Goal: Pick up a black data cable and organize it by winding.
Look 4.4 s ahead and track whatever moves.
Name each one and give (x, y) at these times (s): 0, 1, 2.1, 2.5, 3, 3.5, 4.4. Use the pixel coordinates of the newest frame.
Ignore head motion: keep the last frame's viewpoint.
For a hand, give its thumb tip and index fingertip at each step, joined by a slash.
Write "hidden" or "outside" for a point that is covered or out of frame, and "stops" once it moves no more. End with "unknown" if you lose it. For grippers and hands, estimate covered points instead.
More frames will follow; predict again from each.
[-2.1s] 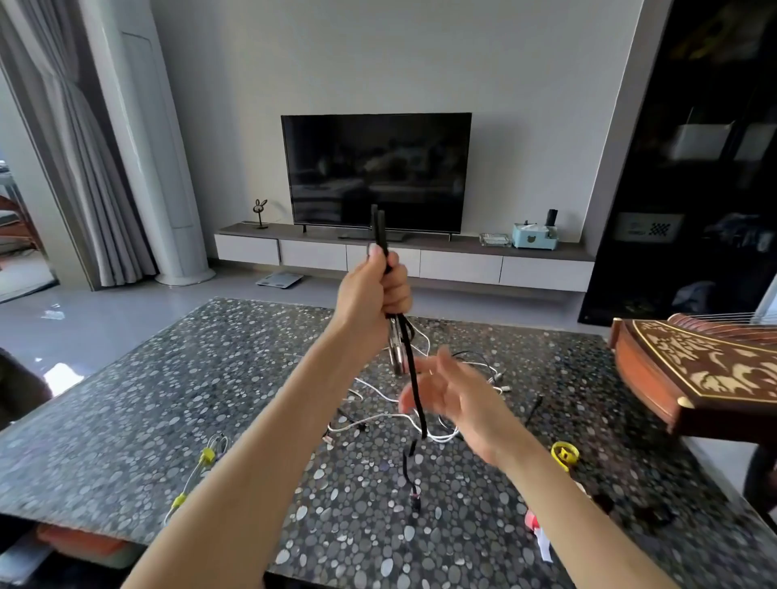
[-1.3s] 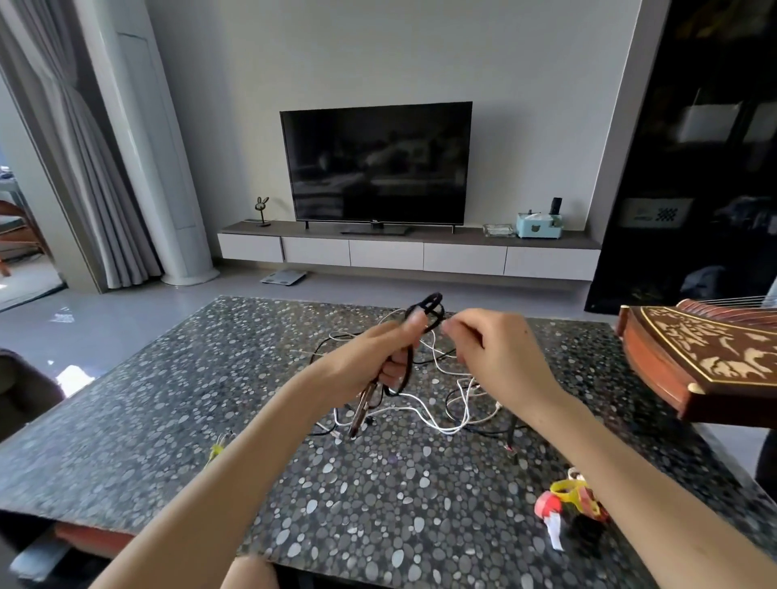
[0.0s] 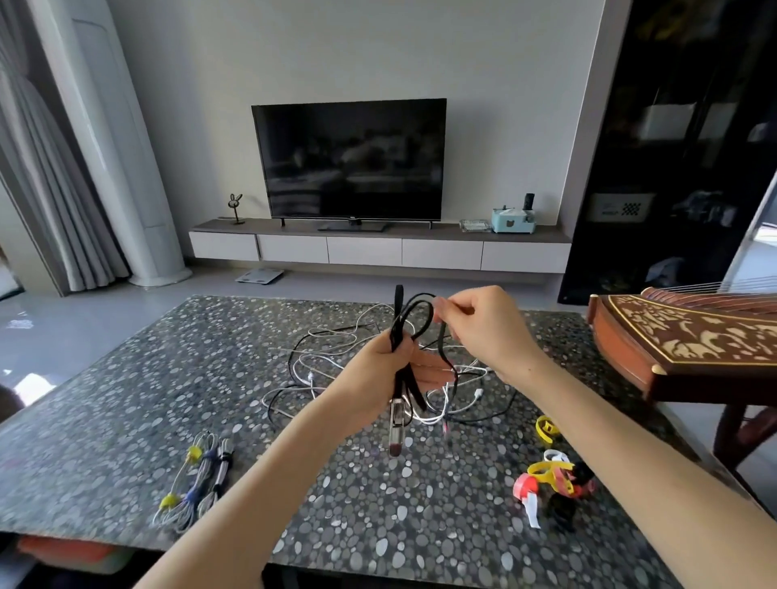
black data cable: (403, 358) (407, 340) (418, 354) (432, 380) (420, 408) (456, 487) (477, 531)
left hand: (412, 339)/(420, 348) (412, 305)/(418, 327) (430, 333)/(442, 341) (453, 364)/(464, 377) (454, 397)/(441, 417) (491, 502)/(471, 514) (497, 529)/(506, 531)
right hand: (432, 295)/(445, 333) (429, 285)/(424, 301) (438, 398)/(431, 411) (470, 318)/(474, 361) (460, 386)/(465, 317) (498, 485)/(513, 488) (527, 534)/(531, 534)

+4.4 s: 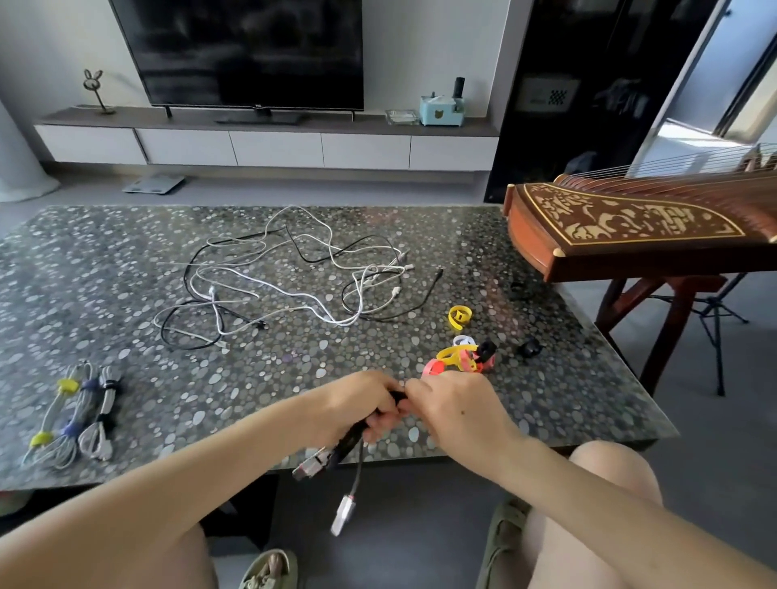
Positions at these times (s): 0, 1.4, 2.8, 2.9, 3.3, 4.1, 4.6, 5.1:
black data cable: (376, 415) (370, 405) (435, 308) (441, 308) (430, 314) (439, 318) (434, 321) (409, 331)
yellow velcro tie: (458, 357) (447, 356) (483, 293) (485, 290) (510, 268) (515, 256) (444, 282) (431, 317)
red velcro tie: hidden hidden (481, 332) (479, 332) (501, 296) (470, 335) (449, 361) (449, 361)
black velcro tie: (486, 351) hidden (476, 318) (476, 318) (492, 289) hidden hidden hidden
white coiled velcro tie: (464, 342) hidden (459, 315) (459, 316) (442, 321) (409, 328) stops
left hand: (395, 411)/(402, 412) (370, 379)/(382, 391) (455, 303)/(456, 305) (459, 301)/(457, 314) (444, 308)/(442, 314) (454, 313)/(448, 317) (425, 282)/(450, 320) (418, 295)/(419, 322)
right hand: (425, 411)/(426, 410) (449, 354)/(446, 341) (492, 297)/(494, 293) (493, 295)/(494, 291) (521, 276)/(526, 272) (531, 263)/(539, 258) (458, 285)/(452, 285) (443, 330)/(437, 338)

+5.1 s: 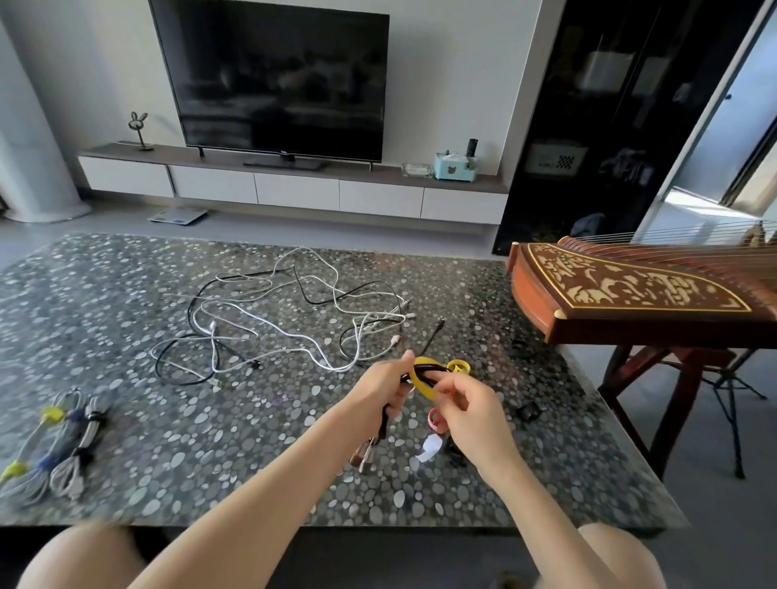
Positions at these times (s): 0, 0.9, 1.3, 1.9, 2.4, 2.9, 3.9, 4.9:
black data cable: (401, 386) (430, 428) (421, 446) (411, 450) (402, 450) (411, 439) (388, 425) (401, 420)
yellow velcro tie: (424, 374) (431, 399) (428, 411) (411, 421) (403, 426) (427, 399) (400, 382) (418, 371)
left hand: (413, 349)/(412, 378) (430, 391)/(423, 413) (423, 409)/(418, 431) (411, 414)/(396, 441) (404, 412)/(391, 441) (409, 429)/(401, 468) (390, 412)/(382, 448) (417, 391)/(422, 379)
right hand: (435, 389)/(428, 397) (453, 382)/(439, 387) (444, 384)/(449, 394) (424, 393)/(431, 404) (412, 399)/(412, 385) (427, 335)/(437, 331) (380, 382)/(397, 401) (407, 359)/(422, 393)

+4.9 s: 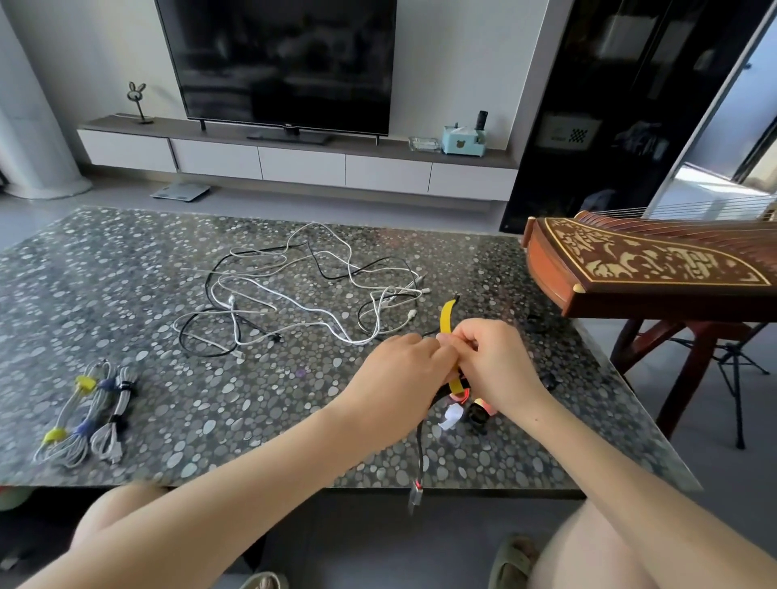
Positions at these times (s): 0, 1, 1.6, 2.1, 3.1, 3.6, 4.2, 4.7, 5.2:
black data cable: (435, 386) (434, 358) (384, 355) (365, 360) (386, 376) (402, 391) (386, 409) (411, 380) (410, 385)
yellow velcro tie: (450, 340) (431, 361) (412, 345) (411, 348) (410, 350) (418, 375) (431, 356) (425, 359) (420, 369)
left hand: (453, 358)/(455, 348) (420, 360)/(421, 369) (388, 331)/(386, 345) (381, 328)/(372, 332) (398, 371)/(397, 381) (402, 394)/(396, 401) (427, 392)/(435, 409) (408, 381)/(401, 392) (430, 395)/(412, 414)
right hand: (439, 328)/(455, 361) (433, 357)/(441, 355) (417, 370)/(432, 378) (434, 346)/(419, 313) (391, 344)/(415, 374) (396, 381)/(410, 394) (410, 383)/(428, 392) (410, 366)/(421, 369) (411, 377)/(415, 384)

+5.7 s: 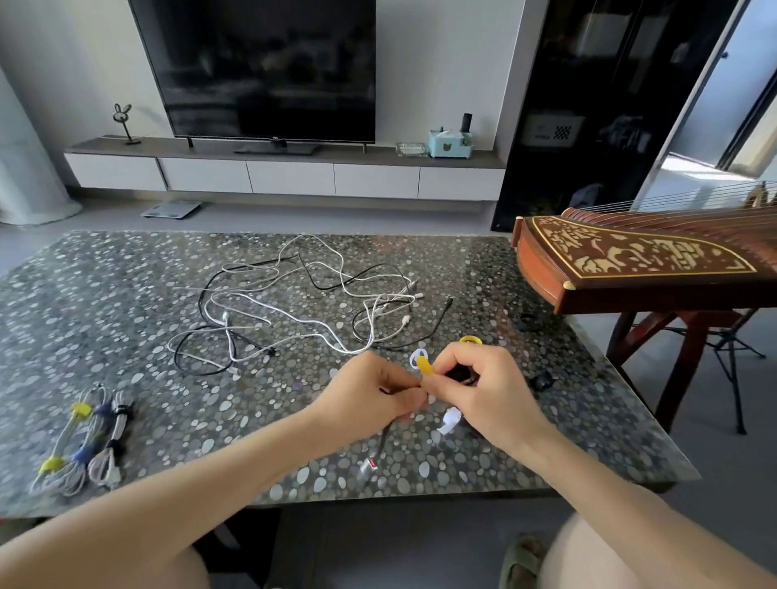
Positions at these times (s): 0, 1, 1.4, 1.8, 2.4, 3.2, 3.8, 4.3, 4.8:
black data cable: (413, 389) (402, 388) (418, 370) (422, 370) (403, 369) (456, 396) (466, 379) (453, 395) (454, 385)
yellow velcro tie: (425, 370) (418, 396) (433, 391) (432, 404) (397, 402) (456, 430) (455, 432) (454, 434) (447, 432)
pale yellow velcro tie: hidden hidden hidden (493, 401) (489, 399) (487, 390) (496, 379) (506, 368) (497, 377)
pink-red velcro tie: (483, 405) (483, 405) (483, 405) (483, 405) (482, 404) (480, 398) (482, 373) stops
left hand: (421, 391)/(419, 411) (399, 362)/(408, 360) (391, 351)/(378, 359) (437, 334)/(442, 341) (434, 354)/(421, 352) (485, 381)/(480, 383) (488, 382)/(478, 396) (483, 383)/(486, 385) (487, 376)/(473, 387)
right hand: (417, 378)/(427, 392) (410, 391)/(411, 415) (431, 385)/(425, 413) (434, 396)/(423, 429) (494, 406)/(484, 399) (485, 382)/(478, 390) (496, 375)/(479, 396) (477, 374)/(485, 386) (498, 361)/(481, 377)

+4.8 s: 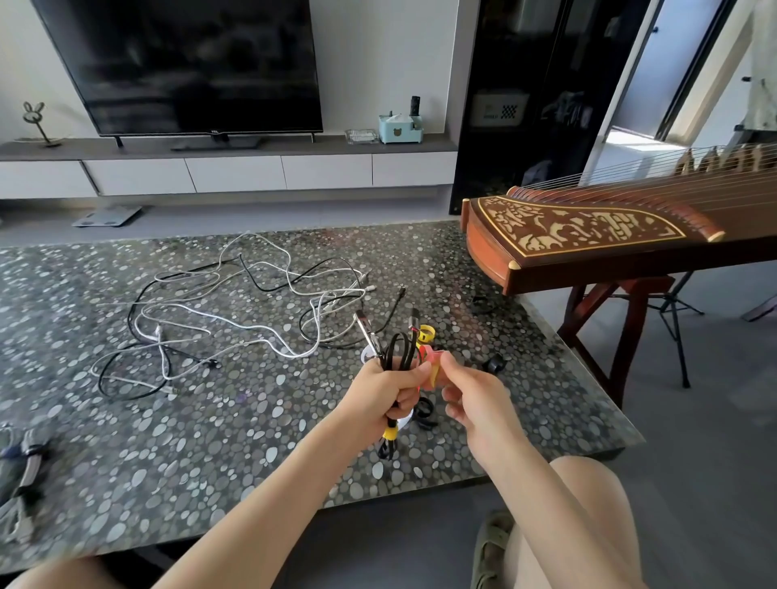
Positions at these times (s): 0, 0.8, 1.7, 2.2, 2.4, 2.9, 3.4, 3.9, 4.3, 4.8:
black data cable: (395, 383) (397, 368) (348, 372) (310, 393) (321, 404) (335, 393) (336, 378) (354, 429) stops
yellow velcro tie: (390, 432) (390, 403) (345, 425) (296, 435) (310, 434) (309, 426) hidden hidden hidden hidden
pale yellow velcro tie: (435, 370) (474, 373) (395, 337) (378, 375) (352, 348) (343, 365) (344, 380) (360, 411) stops
pink-red velcro tie: (429, 359) (419, 386) (419, 386) hidden hidden hidden hidden hidden hidden hidden
left hand: (429, 368)/(413, 383) (438, 352)/(421, 355) (393, 350)/(374, 366) (355, 368)/(343, 372) (337, 387)/(342, 374) (348, 373)/(369, 385) (333, 352)/(339, 368) (373, 398)/(369, 410) (371, 399)/(367, 406) (372, 388)/(364, 411)
right hand: (439, 352)/(423, 371) (480, 364)/(469, 367) (405, 331)/(384, 341) (385, 371)/(364, 367) (354, 350)/(334, 337) (355, 369)/(345, 341) (364, 404)/(368, 376) (378, 392)/(370, 398) (374, 375)/(375, 379) (372, 371)/(365, 386)

